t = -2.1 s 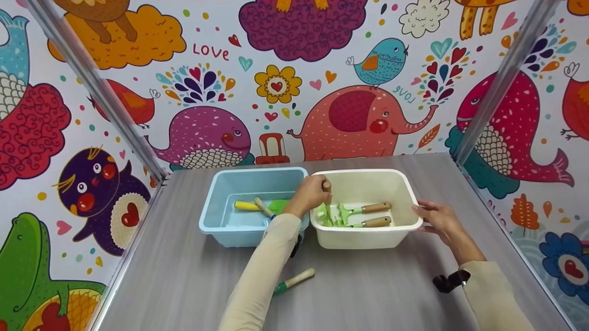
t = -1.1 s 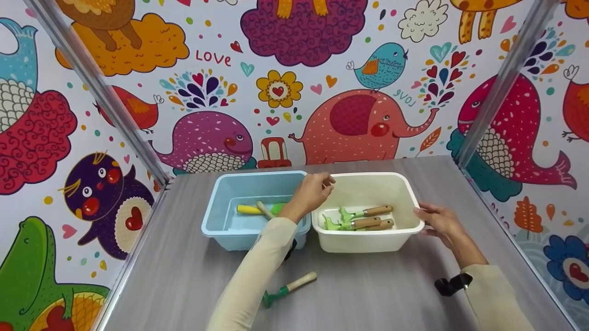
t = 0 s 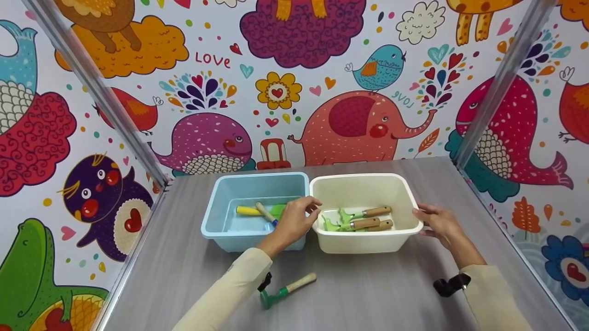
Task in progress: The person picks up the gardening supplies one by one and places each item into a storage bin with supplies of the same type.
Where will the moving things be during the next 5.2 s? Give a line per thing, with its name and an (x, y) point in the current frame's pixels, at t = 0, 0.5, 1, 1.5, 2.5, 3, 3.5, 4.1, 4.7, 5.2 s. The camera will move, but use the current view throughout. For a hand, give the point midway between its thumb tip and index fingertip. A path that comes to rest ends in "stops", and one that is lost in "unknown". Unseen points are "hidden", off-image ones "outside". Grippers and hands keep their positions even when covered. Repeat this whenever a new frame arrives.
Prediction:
dark green rake with pale wooden handle: (288, 289) (288, 289) (288, 289) (288, 289) (288, 289) (288, 289) (288, 289) (294, 285) (295, 283) (298, 273)
left hand: (321, 212) (320, 221) (317, 231) (316, 241) (312, 259) (312, 270) (310, 278) (305, 285) (307, 281) (312, 268)

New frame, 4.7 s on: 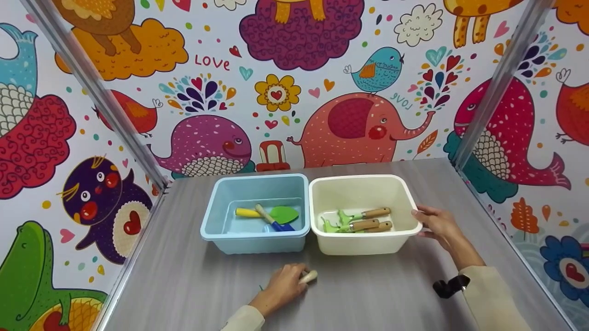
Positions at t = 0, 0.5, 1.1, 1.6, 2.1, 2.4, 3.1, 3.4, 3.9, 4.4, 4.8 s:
dark green rake with pale wooden handle: (294, 284) (298, 274) (301, 266) (298, 260) (299, 250) (302, 241) (309, 220) (317, 213) (331, 204) (346, 198) (358, 199)
left hand: (307, 283) (312, 270) (316, 262) (313, 256) (317, 247) (319, 237) (323, 216) (330, 211) (346, 202) (363, 196) (375, 195)

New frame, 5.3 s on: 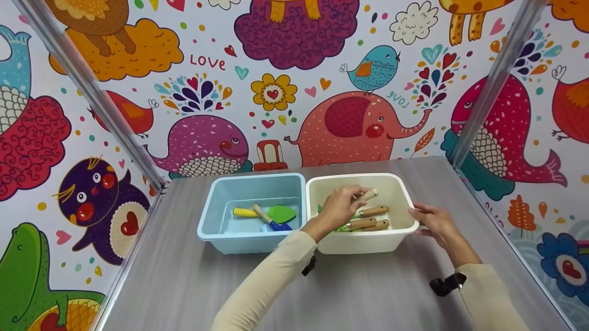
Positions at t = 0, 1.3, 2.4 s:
dark green rake with pale wooden handle: (352, 205) (345, 226) hidden
left hand: (368, 200) (353, 218) (326, 212)

